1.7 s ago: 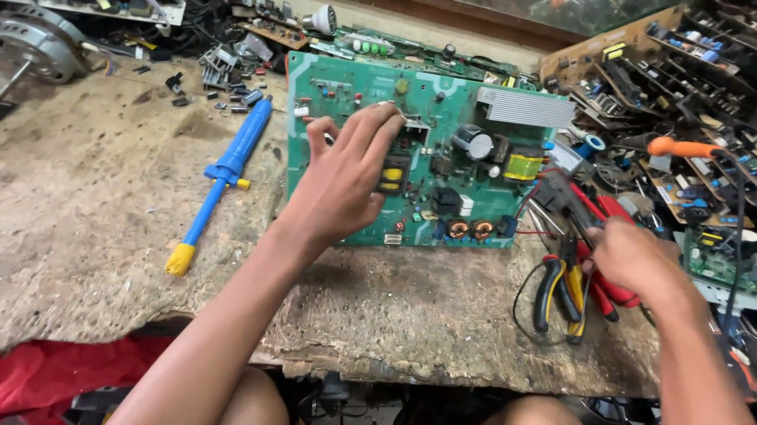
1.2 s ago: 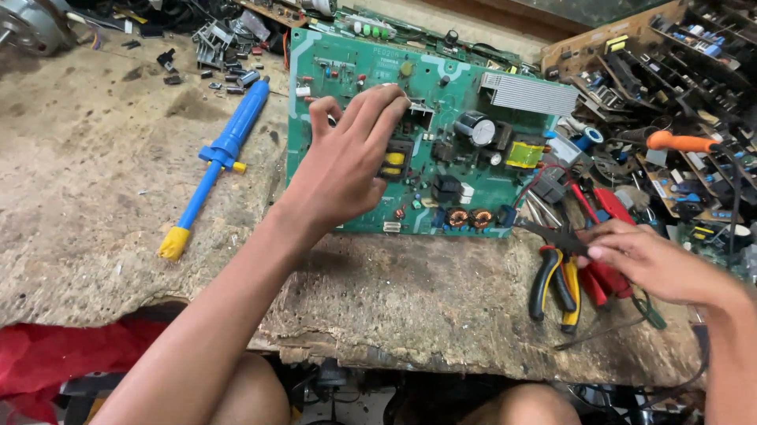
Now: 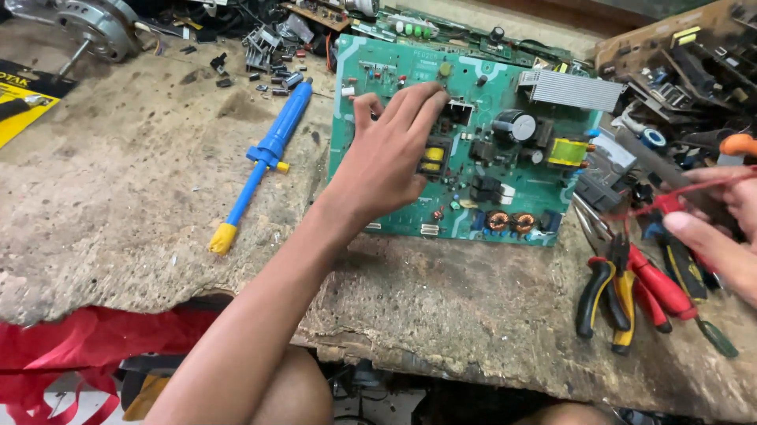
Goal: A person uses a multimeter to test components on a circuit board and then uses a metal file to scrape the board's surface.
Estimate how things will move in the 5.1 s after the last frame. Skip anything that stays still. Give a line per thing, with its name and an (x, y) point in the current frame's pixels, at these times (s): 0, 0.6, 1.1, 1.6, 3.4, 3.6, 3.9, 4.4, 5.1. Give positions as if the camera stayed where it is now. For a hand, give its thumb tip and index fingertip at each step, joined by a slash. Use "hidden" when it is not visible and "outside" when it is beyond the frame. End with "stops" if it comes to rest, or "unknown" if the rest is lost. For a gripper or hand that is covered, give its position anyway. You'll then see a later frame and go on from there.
green circuit board with heatsink: (461, 144) (431, 189) stops
dark flat metal file: (674, 179) (575, 253) (490, 316) (409, 277) (421, 265) (439, 303) (433, 297) (420, 282) (418, 279)
blue solder spool: hidden (299, 267) (299, 267) (299, 267) (299, 267) (299, 267) (299, 267) (299, 267) (288, 234)
red multimeter test lead: (668, 198) (555, 280) stops
left hand: (404, 167)/(442, 97) (398, 192)/(393, 135) (400, 171)/(376, 125) (399, 172)/(376, 125) unknown

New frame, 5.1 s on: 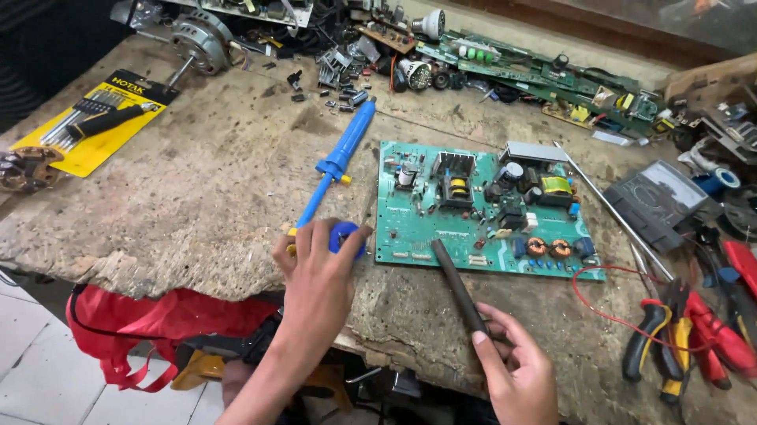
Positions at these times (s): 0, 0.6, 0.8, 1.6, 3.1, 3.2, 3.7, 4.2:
dark flat metal file: (460, 293) (461, 293) (455, 282) (439, 282) (441, 284) (436, 271) (455, 268) (459, 271)
blue solder spool: (345, 238) (330, 215) stops
left hand: (339, 264)/(367, 232) (447, 162)/(441, 139) (444, 176)/(440, 138) (443, 176)/(444, 142) (440, 170)/(444, 143) stops
right hand: (476, 336)/(477, 308) (472, 336)/(477, 306) (468, 322)/(468, 294) (441, 335)/(446, 299) (450, 330)/(449, 298) (447, 325)/(447, 295) (486, 313)/(474, 287) (495, 307)/(477, 280)

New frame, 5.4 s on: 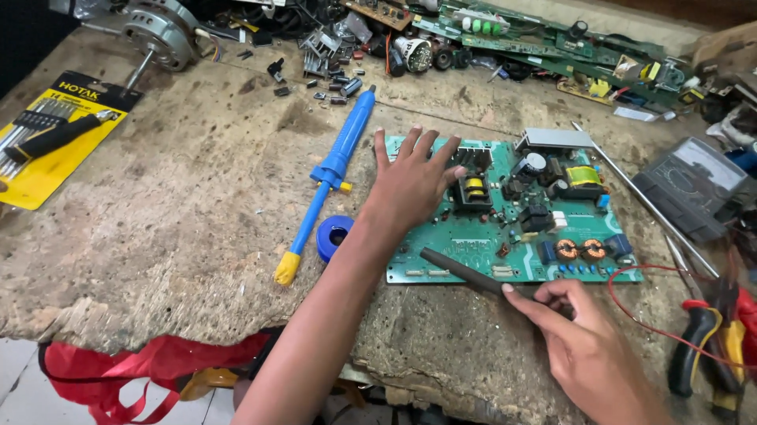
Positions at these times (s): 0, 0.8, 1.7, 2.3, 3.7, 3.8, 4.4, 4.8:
dark flat metal file: (485, 282) (466, 276) (468, 295) (462, 304) (468, 296) (471, 286) (483, 288) (475, 295)
right hand: (557, 323)/(511, 292) (512, 337)/(488, 303) (480, 351)/(476, 313) (469, 358)/(467, 322) (478, 349)/(479, 314) (479, 347)/(482, 312) (485, 347)/(490, 311) (480, 350)/(481, 318)

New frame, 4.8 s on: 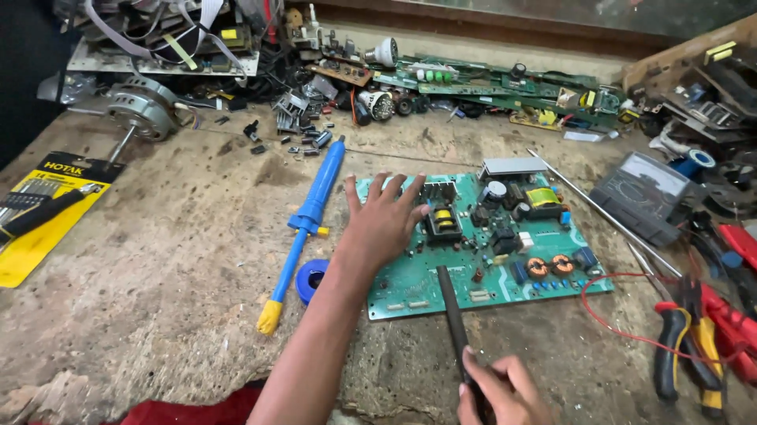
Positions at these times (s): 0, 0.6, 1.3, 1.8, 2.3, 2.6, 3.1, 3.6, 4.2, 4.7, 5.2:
dark flat metal file: (455, 323) (447, 324) (445, 334) (449, 339) (457, 345) (469, 351) (472, 337) (469, 326) (465, 345) (454, 350) (448, 343)
right hand: (467, 379)/(464, 346) (458, 381)/(455, 348) (451, 396)/(455, 360) (460, 405)/(462, 371) (475, 411)/(471, 382) (484, 420)/(481, 387) (479, 407)/(481, 374) (474, 386)/(477, 354) (472, 407)/(475, 380) (466, 415)/(467, 383) (463, 409)/(460, 377)

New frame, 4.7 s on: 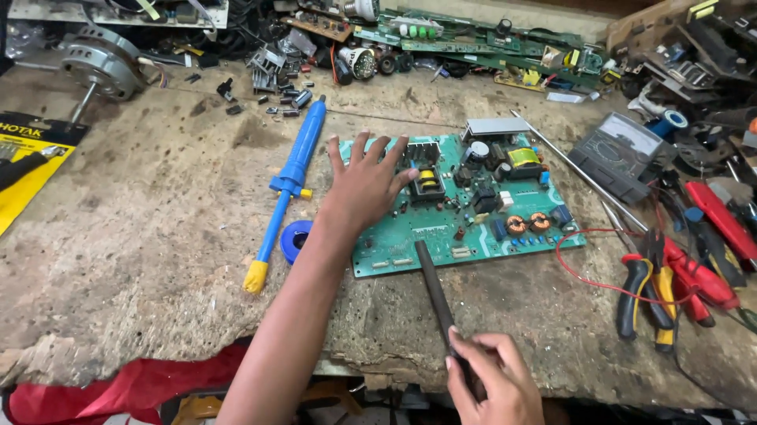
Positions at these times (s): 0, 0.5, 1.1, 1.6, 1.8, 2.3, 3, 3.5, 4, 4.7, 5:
dark flat metal file: (439, 300) (433, 293) (439, 276) (422, 260) (428, 261) (421, 256) (453, 269) (441, 267) (458, 265) (448, 277) (447, 280)
right hand: (450, 357)/(451, 329) (447, 351)/(444, 323) (471, 325)/(459, 300) (461, 302)/(445, 279) (471, 293)/(451, 276) (466, 287)/(445, 271) (507, 313)/(482, 291) (492, 303)/(468, 284) (505, 290)/(483, 274) (491, 315)/(476, 293) (474, 331)/(476, 302)

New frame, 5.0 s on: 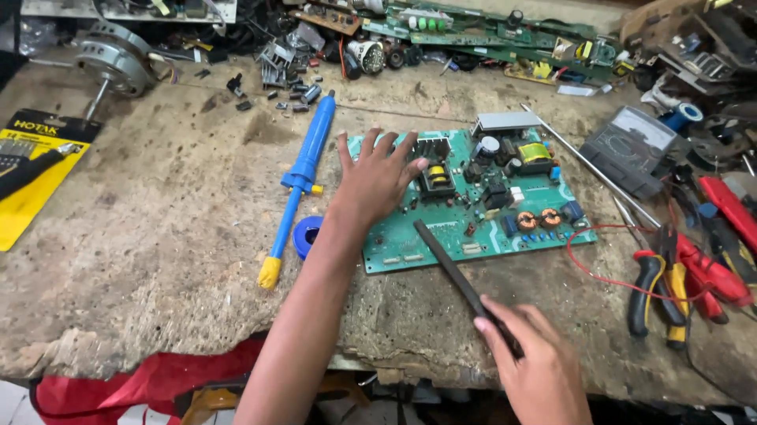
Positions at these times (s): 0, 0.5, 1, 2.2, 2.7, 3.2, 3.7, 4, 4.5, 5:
dark flat metal file: (455, 276) (457, 298) (452, 295) (461, 303) (445, 306) (445, 310) (444, 309) (440, 304) (442, 304) (471, 287)
right hand: (482, 327)/(484, 299) (486, 355)/(488, 327) (470, 360)/(477, 330) (470, 365)/(476, 349) (457, 370)/(461, 361) (459, 370)/(463, 354) (456, 367)/(459, 357) (452, 366)/(456, 350) (459, 357)/(460, 348) (516, 330)/(508, 309)

